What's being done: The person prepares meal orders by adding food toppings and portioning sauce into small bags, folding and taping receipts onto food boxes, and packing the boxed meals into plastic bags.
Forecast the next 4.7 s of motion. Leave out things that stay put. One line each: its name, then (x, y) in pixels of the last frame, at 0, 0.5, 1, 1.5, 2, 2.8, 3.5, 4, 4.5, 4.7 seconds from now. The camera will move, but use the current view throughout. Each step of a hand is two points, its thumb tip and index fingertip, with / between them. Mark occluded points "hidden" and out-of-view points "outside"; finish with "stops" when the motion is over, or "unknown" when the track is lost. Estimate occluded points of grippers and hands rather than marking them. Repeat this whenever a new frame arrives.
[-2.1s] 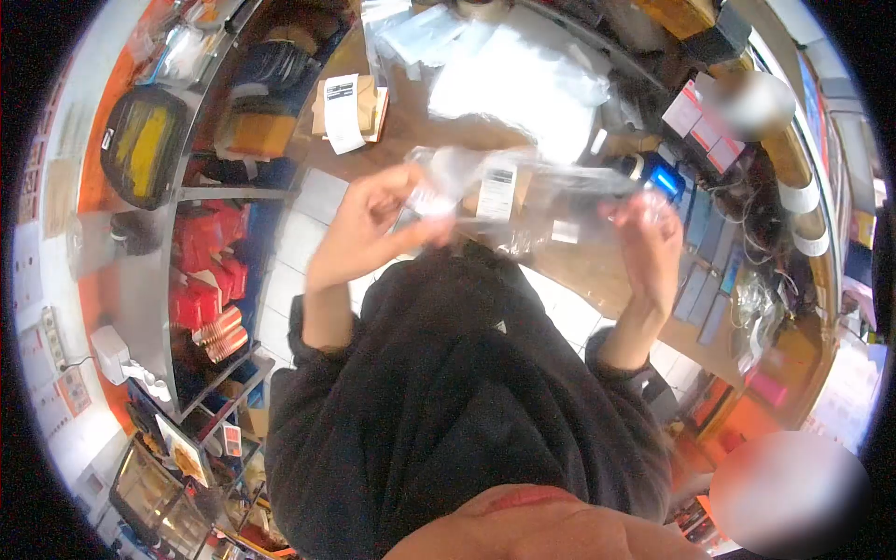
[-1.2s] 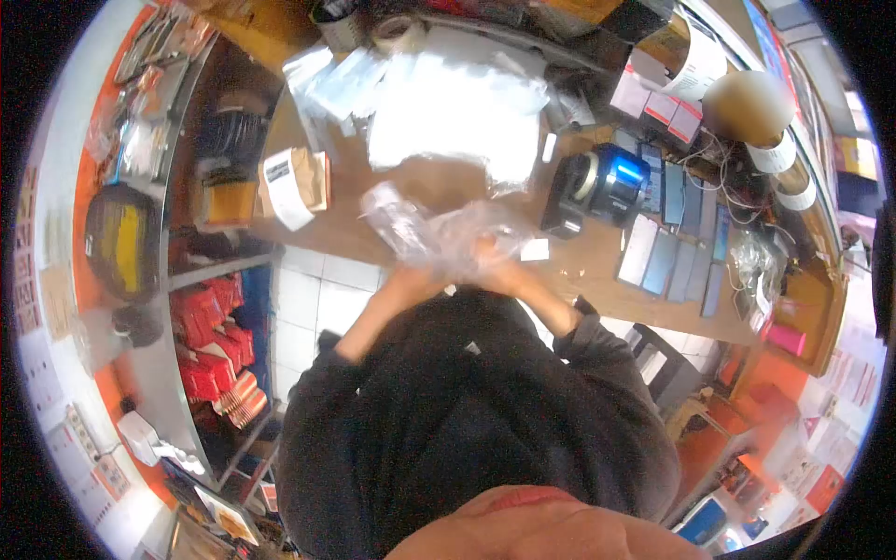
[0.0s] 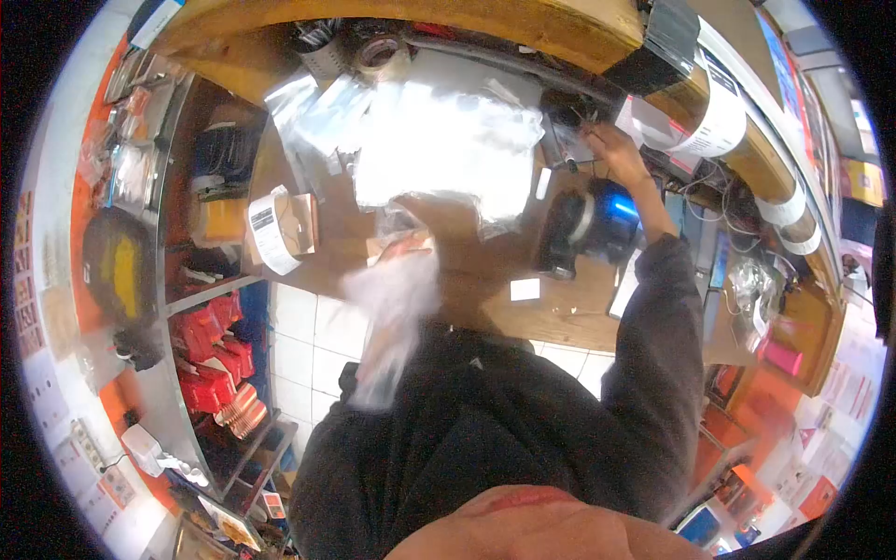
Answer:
clear plastic carrier bag: (392, 294) (372, 256) (389, 265) (484, 245) (379, 241) (365, 245) (366, 247) (358, 244) (364, 246) (368, 252)
brown food box with receipt: (402, 246) (420, 248) (425, 253) (416, 234) stops
left hand: (389, 250)/(411, 241) (407, 237)/(421, 229) (420, 245)/(434, 232) (431, 273)/(425, 256) (402, 247)/(402, 243) (395, 243)/(396, 236) (407, 248)/(401, 243) (405, 248)/(400, 240) (406, 249)/(401, 241) (417, 255)/(408, 248)
right hand: (596, 148)/(579, 131) (535, 166)/(535, 163) (452, 257)/(448, 250) (398, 273)/(389, 267) (420, 272)/(417, 272) (414, 249)/(414, 245) (413, 246)/(416, 242) (414, 259)/(417, 249) (420, 253)/(419, 244) (419, 251)/(417, 243)

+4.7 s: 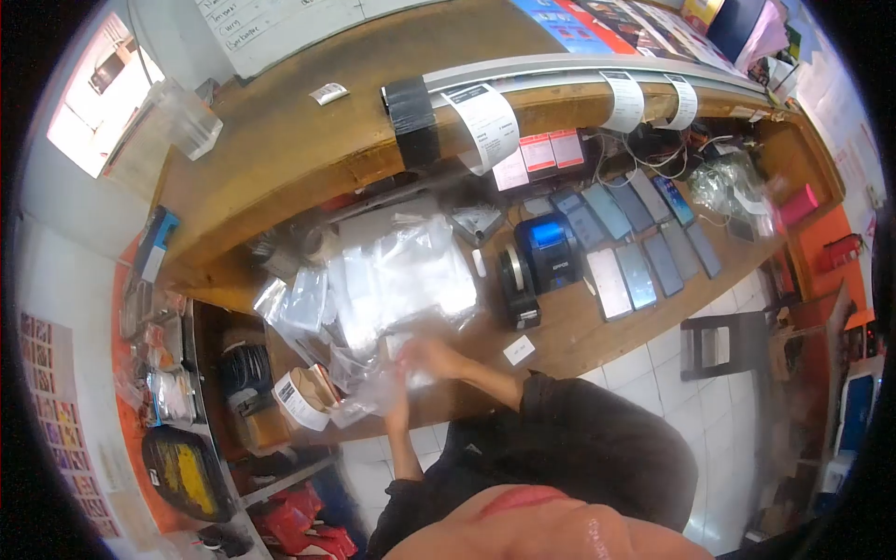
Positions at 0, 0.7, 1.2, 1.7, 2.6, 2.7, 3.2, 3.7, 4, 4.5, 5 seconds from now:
clear plastic carrier bag: (375, 385) (382, 402) (382, 402) (382, 402) (382, 402) (382, 402) (384, 374) (388, 368) (402, 371) (96, 238) (158, 141)
brown food box with receipt: (410, 360) (410, 355) (410, 355) (410, 355) (410, 355) (410, 355) (405, 353) (406, 355) (340, 315) (162, 172) (187, 138)
white printed receipt: (624, 102) (624, 102) (516, 272) (538, 358) (429, 360) (426, 362) (425, 352) (437, 361) (424, 400) (198, 133) hidden
left hand: (404, 366)/(399, 367) (448, 398)/(447, 390) (532, 308)/(531, 293) (536, 348)/(538, 346) (427, 383)/(430, 385) (426, 384)/(429, 388) (385, 386)/(392, 381) (379, 376)/(384, 368) (388, 381)/(382, 359) (250, 466)/(237, 441) (267, 488)/(267, 477)
right hand: (403, 363)/(400, 358) (640, 124)/(665, 116) (549, 292)/(553, 276) (544, 348)/(540, 357) (422, 346)/(407, 336) (417, 344)/(409, 331) (412, 323)/(418, 326) (418, 332)/(416, 322) (412, 363)/(396, 353) (86, 188)/(119, 154) (149, 136)/(163, 115)

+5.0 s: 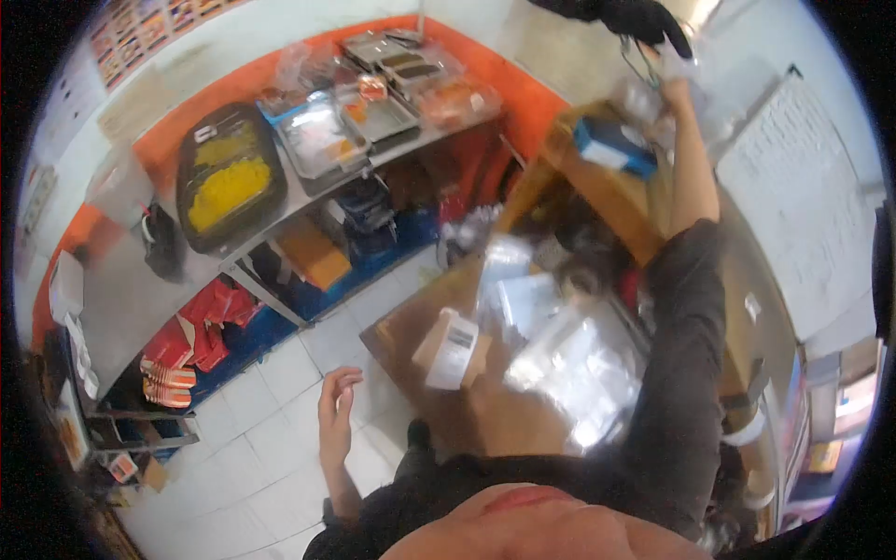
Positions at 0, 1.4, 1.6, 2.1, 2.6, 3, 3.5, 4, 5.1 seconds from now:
clear plastic carrier bag: hidden hidden (566, 323) (618, 328) (559, 422) (553, 472) (537, 499) (537, 477) (553, 476)
left hand: (355, 386)/(361, 372) (528, 358)/(532, 349) (517, 362)/(521, 354) (523, 366)/(528, 361) (559, 406)/(566, 403) (550, 469)/(561, 461) (532, 482)/(531, 452) (524, 495)/(533, 461) (552, 445)/(540, 471)
right hand: (648, 69)/(665, 79) (515, 297)/(514, 284) (581, 285)/(592, 276) (640, 319)/(639, 314) (602, 435)/(609, 412) (574, 452)/(549, 443) (561, 482)/(566, 475) (543, 484)/(543, 470) (533, 468)/(537, 456)

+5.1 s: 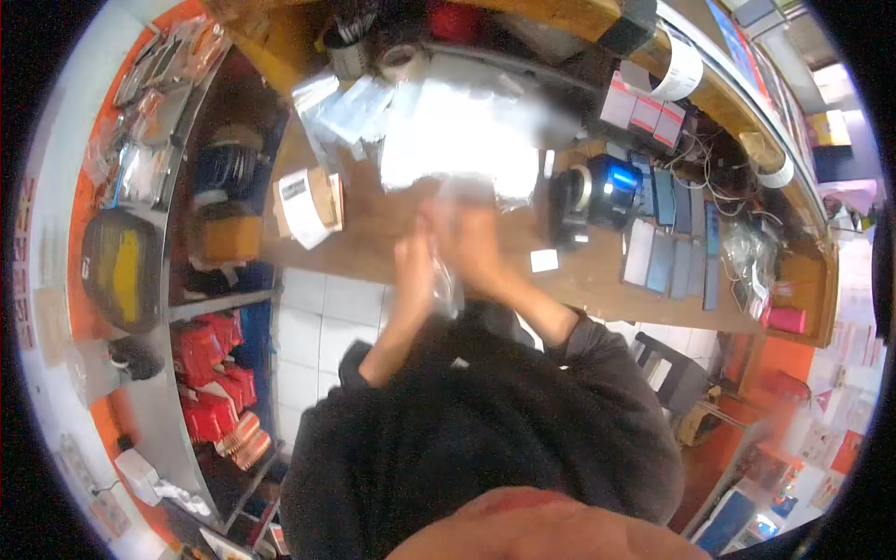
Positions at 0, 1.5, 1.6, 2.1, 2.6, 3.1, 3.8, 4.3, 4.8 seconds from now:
clear plastic carrier bag: (455, 245) (530, 257) (537, 244) (508, 249) (461, 282) (455, 238) (464, 232) (454, 258) (508, 282)
left hand: (419, 214)/(434, 250) (534, 277)/(539, 271) (541, 273)/(546, 266) (495, 266)/(494, 254) (459, 245)/(460, 242) (405, 244)/(395, 235) (399, 213)/(391, 226) (374, 290)/(373, 284) (380, 295)/(392, 311)
right hand: (423, 250)/(421, 235) (641, 136)/(654, 128) (640, 133)/(652, 127) (537, 216)/(521, 212) (452, 269)/(462, 257) (507, 240)/(513, 217) (513, 242)/(529, 197) (508, 291)/(495, 279) (612, 250)/(607, 251)

